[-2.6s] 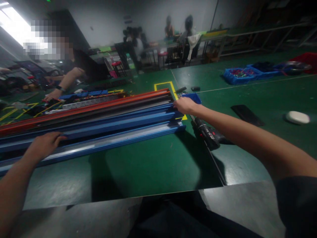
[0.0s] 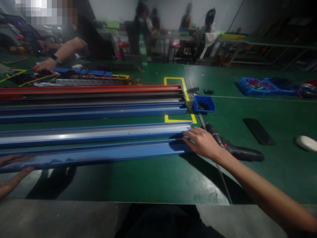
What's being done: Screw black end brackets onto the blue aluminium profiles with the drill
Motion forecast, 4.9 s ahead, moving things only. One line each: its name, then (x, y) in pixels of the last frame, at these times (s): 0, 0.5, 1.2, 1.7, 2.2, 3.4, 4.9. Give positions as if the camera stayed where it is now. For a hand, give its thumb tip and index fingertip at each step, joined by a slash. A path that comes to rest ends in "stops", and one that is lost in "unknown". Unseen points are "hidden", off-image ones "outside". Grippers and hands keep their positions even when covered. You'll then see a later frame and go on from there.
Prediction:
blue aluminium profile: (97, 155) (99, 154) (99, 154) (99, 154) (99, 154) (94, 146) (88, 148)
blue aluminium profile: (97, 134) (96, 134) (92, 129) (90, 121) (91, 120) (98, 122) (98, 122)
right hand: (183, 137)/(183, 135) (171, 126)/(171, 112) unknown

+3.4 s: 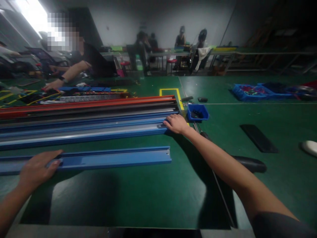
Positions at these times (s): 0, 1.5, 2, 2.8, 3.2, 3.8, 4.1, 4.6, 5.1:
blue aluminium profile: (87, 161) (76, 163) (76, 163) (76, 163) (76, 163) (86, 161) (88, 161) stops
black end bracket: hidden hidden hidden (195, 106) (178, 134) (169, 147) (168, 150) (168, 152) (166, 152)
left hand: (58, 158)/(63, 154) (160, 176)/(175, 157) (139, 145)/(140, 141) (140, 150)/(145, 150) stops
right hand: (164, 122)/(168, 122) (155, 166)/(150, 165) unknown

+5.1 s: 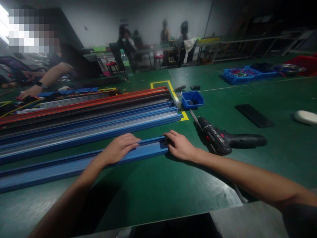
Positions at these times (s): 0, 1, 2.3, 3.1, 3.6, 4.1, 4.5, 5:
blue aluminium profile: (83, 164) (84, 163) (75, 164) stops
right hand: (170, 145)/(162, 137) (163, 157)/(161, 138) (195, 99)/(193, 101) (196, 103)/(196, 104) (197, 103)/(196, 105) (197, 103)/(195, 106) (193, 100)/(195, 102) (178, 128)/(177, 129)

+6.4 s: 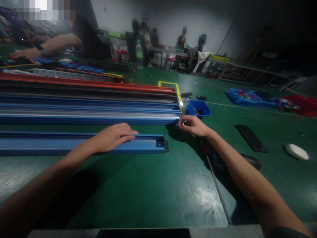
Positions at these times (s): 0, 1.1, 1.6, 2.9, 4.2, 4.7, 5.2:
black cordless drill: (218, 157) (218, 157) (220, 168) stops
small screw: (182, 124) hidden hidden (182, 127) (182, 128) (184, 128) (178, 135)
right hand: (179, 128)/(180, 127) (196, 117)/(197, 119) (186, 130)/(186, 132) (180, 131)/(184, 132) (180, 130)/(184, 134) (182, 129)/(186, 134) (236, 157)/(223, 153)

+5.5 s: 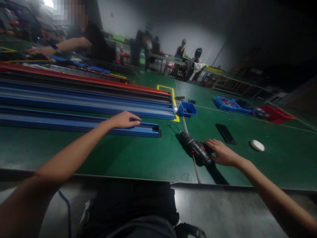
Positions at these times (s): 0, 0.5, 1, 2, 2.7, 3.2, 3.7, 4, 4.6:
blue aluminium profile: (82, 124) (82, 124) (86, 123) (82, 126) (76, 128) (73, 127) (75, 128) (74, 124) (78, 125)
black end bracket: (158, 132) (158, 132) (159, 133) (154, 134) (149, 135) (148, 136) (148, 136) (148, 133) (148, 133)
black cordless drill: (198, 150) (199, 151) (198, 150) (203, 119) (187, 126) (189, 132) (188, 131) (190, 130) (192, 129)
small screw: (169, 126) (172, 125) (173, 123) (168, 93) (154, 108) (151, 119) (152, 120) (154, 116) (156, 117)
left hand: (140, 124)/(141, 122) (154, 119)/(157, 120) (160, 130)/(162, 131) (150, 138)/(153, 134) (147, 130)/(151, 133) (147, 130)/(147, 134) (146, 129)/(148, 134) (147, 127)/(148, 131) (147, 126)/(148, 130)
right hand: (211, 154)/(202, 145) (209, 151)/(204, 149) (206, 150)/(198, 144) (202, 126)/(195, 125) (187, 134)/(180, 131) (189, 140)/(181, 138) (189, 140)/(181, 139) (190, 134)/(182, 137) (191, 133)/(183, 135)

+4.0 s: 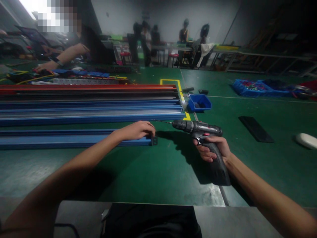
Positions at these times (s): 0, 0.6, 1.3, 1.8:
small screw: (157, 120) (160, 121) (158, 138) (156, 142)
right hand: (206, 140)/(196, 144) (207, 137)/(197, 141) (207, 141)/(201, 148) (206, 144)/(200, 152)

